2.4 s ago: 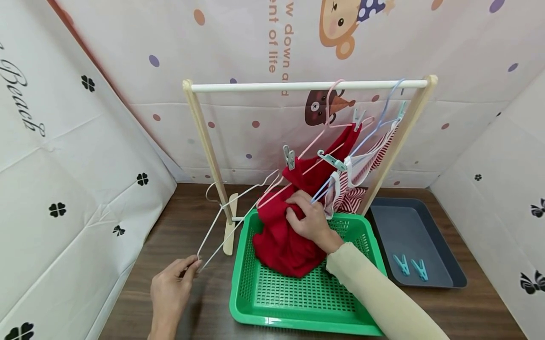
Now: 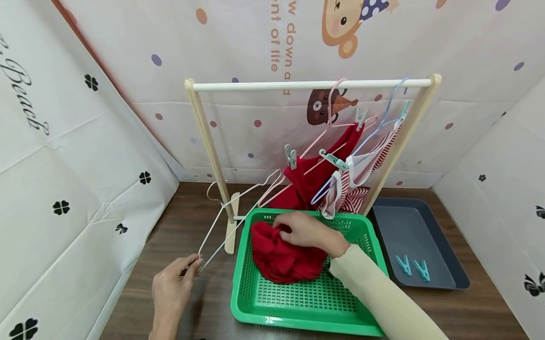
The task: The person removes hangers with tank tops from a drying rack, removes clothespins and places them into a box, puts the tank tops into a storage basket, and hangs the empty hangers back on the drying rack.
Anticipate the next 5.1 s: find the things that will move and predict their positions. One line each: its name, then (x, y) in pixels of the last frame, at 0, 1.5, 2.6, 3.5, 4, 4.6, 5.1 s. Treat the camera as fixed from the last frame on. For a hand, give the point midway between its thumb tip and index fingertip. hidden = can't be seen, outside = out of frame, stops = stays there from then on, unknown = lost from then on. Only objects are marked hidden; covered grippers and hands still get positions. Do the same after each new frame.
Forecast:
white wire hanger: (237, 212) (239, 208) (220, 183) (212, 177) (214, 177) (221, 168) (221, 155)
left hand: (199, 260) (197, 257) (184, 240) (177, 236) (179, 236) (183, 228) (177, 212)
right hand: (278, 233) (314, 233) (364, 220) (378, 239) stops

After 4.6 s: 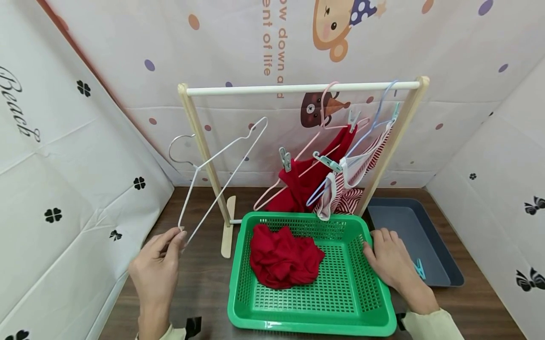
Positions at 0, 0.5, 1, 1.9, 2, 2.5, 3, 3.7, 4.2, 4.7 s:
white wire hanger: (215, 172) (215, 158) (214, 147) (208, 135) (208, 134) (220, 154) (220, 152) (207, 155) stops
left hand: (178, 232) (172, 216) (166, 201) (158, 181) (160, 181) (170, 188) (171, 186) (209, 176) (255, 182) (276, 187)

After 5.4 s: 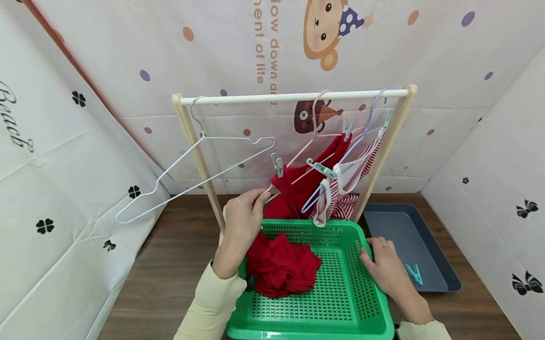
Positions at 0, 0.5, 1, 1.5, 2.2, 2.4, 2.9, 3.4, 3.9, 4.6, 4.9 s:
pink hanger: (307, 162) (303, 160) (293, 155) (280, 152) (262, 164) (256, 168) (247, 180) (238, 194) (234, 204) (237, 222) (240, 226)
red tank top: (297, 190) (295, 189) (292, 186) (287, 185) (273, 193) (270, 194) (267, 200) (264, 208) (264, 211) (265, 221) (265, 221)
gray clothespin: (347, 130) (342, 132) (334, 127) (324, 125) (308, 136) (303, 139) (292, 151) (284, 168) (278, 178) (281, 202) (283, 206)
gray clothespin: (278, 165) (270, 163) (257, 159) (241, 159) (215, 174) (208, 180) (198, 193) (191, 208) (186, 216) (188, 232) (189, 234)
left hand: (271, 192) (260, 188) (249, 184) (234, 186) (210, 203) (204, 208) (195, 221) (189, 234) (183, 243) (182, 257) (183, 260)

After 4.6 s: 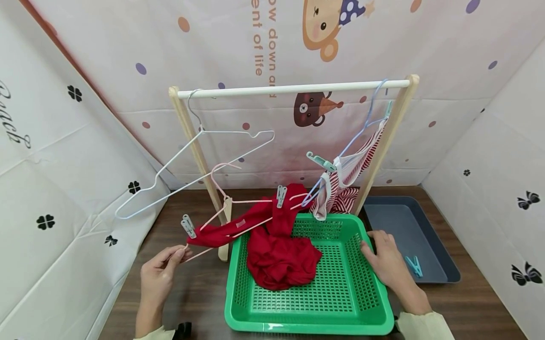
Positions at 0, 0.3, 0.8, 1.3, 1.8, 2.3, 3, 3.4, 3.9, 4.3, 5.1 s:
pink hanger: (238, 217) (240, 220) (242, 227) (251, 233) (271, 233) (287, 225) (299, 229) (304, 227) stops
red tank top: (266, 215) (266, 216) (267, 218) (268, 220) (276, 224) (283, 222) (289, 223) stops
gray clothespin: (281, 196) (283, 201) (285, 207) (298, 215) (323, 223) (337, 217) (347, 223) (352, 223) stops
gray clothespin: (188, 227) (190, 229) (190, 236) (199, 235) (220, 231) (237, 223) (250, 223) (255, 220) stops
left hand: (182, 252) (184, 254) (186, 259) (193, 258) (214, 256) (228, 246) (239, 243) (245, 239) stops

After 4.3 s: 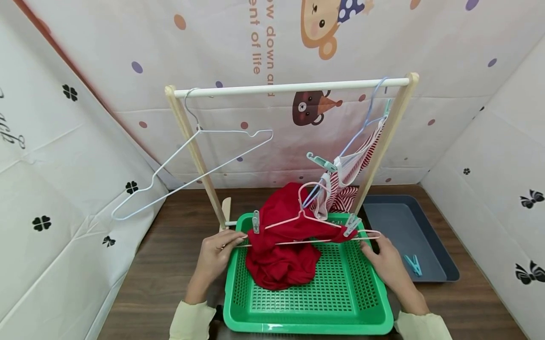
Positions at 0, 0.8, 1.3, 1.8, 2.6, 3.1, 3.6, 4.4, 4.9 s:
gray clothespin: (352, 226) (352, 227) (351, 229) (351, 229) (352, 231) (351, 233) (363, 226) (403, 216) (401, 228)
right hand: (365, 240) (365, 241) (364, 240) (366, 231) (359, 227) (363, 234) (376, 227) (404, 219) (401, 231)

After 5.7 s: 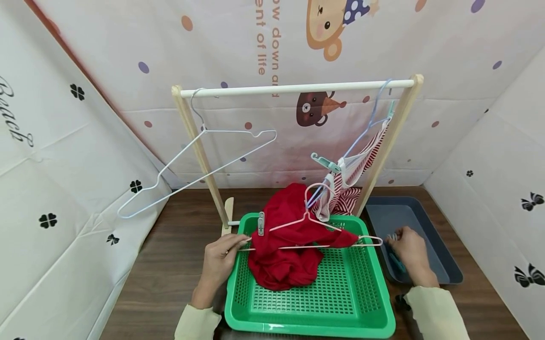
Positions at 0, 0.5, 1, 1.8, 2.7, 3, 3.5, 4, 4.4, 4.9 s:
red tank top: (295, 223) (294, 224) (294, 224) (294, 224) (293, 224) (290, 223) (286, 211) (291, 200) stops
right hand: (398, 240) (397, 242) (399, 238) (388, 214) (331, 226) (310, 231) (285, 232) (270, 223) (262, 224) (259, 230)

